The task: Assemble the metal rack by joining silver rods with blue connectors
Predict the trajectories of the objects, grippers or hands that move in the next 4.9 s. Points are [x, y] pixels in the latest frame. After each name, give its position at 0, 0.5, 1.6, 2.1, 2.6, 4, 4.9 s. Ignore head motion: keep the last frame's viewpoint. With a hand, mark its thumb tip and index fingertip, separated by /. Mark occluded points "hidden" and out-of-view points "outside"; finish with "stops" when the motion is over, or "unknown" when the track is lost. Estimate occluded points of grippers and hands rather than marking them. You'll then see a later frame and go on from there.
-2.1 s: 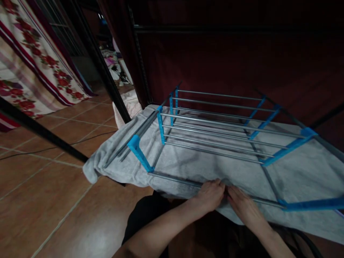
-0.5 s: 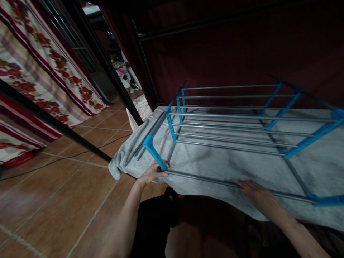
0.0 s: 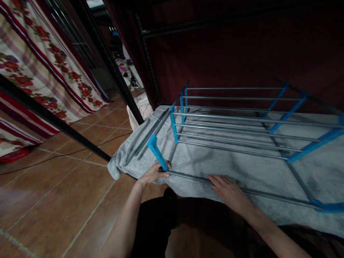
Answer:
metal rack with blue connectors: [231, 135] [231, 134] [231, 134] [230, 133] [230, 133] [224, 130] [226, 131]
silver rod: [234, 187] [234, 188] [234, 187] [233, 186] [233, 186] [225, 179] [225, 179]
left hand: [170, 178]/[170, 170] [170, 178]/[170, 171] [169, 174]/[171, 167] [169, 174]/[171, 166] [168, 173]/[170, 165] [170, 163]/[168, 161] [171, 162]/[170, 161]
right hand: [214, 188]/[206, 179] [212, 185]/[196, 176] [209, 183]/[197, 176] [203, 181]/[201, 181] [202, 181]/[200, 182] [322, 199]/[321, 194] [310, 198]/[308, 197]

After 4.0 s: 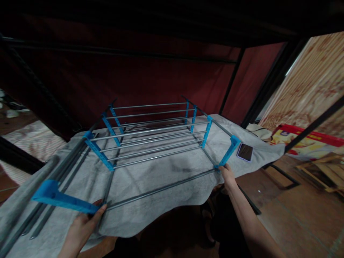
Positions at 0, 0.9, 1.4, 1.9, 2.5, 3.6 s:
left hand: [104, 206]/[103, 205] [106, 205]/[106, 203] [108, 203]/[107, 199] stops
right hand: [219, 166]/[219, 163] [216, 168]/[217, 167] [215, 170]/[215, 169] stops

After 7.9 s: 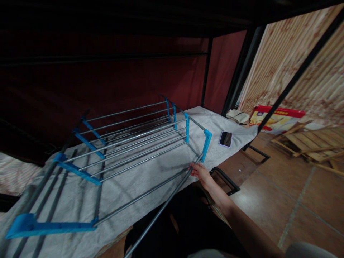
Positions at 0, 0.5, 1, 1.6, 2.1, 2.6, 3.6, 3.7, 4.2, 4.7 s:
silver rod: [164, 206] [162, 204] [152, 199] [151, 189] [151, 188] [152, 188] [157, 182] stops
right hand: [191, 164]/[192, 166] [191, 164]/[192, 166] [208, 159]/[210, 154] [207, 158]/[205, 154] [207, 158]/[207, 154] [198, 171]/[199, 160] [170, 179]/[164, 177] stops

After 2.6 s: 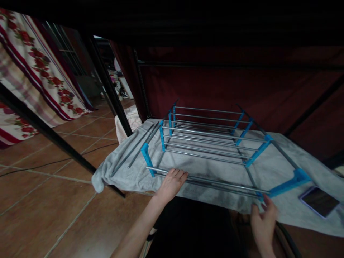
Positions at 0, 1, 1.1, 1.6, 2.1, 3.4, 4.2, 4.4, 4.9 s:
left hand: [183, 179]/[188, 175] [137, 159]/[144, 160] [139, 155]/[149, 159] [138, 151]/[151, 160] stops
right hand: [253, 202]/[261, 192] [217, 184]/[212, 178] [217, 184]/[212, 178] [217, 184]/[212, 178] [218, 183]/[212, 178] [187, 176]/[183, 170] [174, 171]/[171, 169] [174, 171]/[172, 170] [183, 174]/[182, 170]

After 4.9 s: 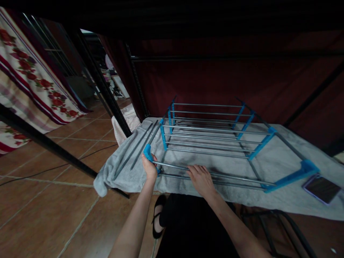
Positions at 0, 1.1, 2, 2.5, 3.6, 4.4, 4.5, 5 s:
right hand: [188, 172]/[186, 168] [183, 171]/[182, 172] [183, 171]/[184, 173] [183, 171]/[184, 173] [184, 172]/[184, 171] [238, 178]/[236, 176] [242, 178]/[241, 178] [241, 176]/[238, 177]

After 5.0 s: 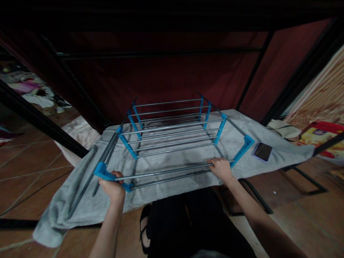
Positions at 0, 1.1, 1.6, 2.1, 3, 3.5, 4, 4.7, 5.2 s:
right hand: [210, 163]/[209, 164] [148, 180]/[149, 178] [145, 180]/[149, 179] [145, 180]/[149, 179] [167, 197]/[158, 192] [174, 195]/[165, 191] stops

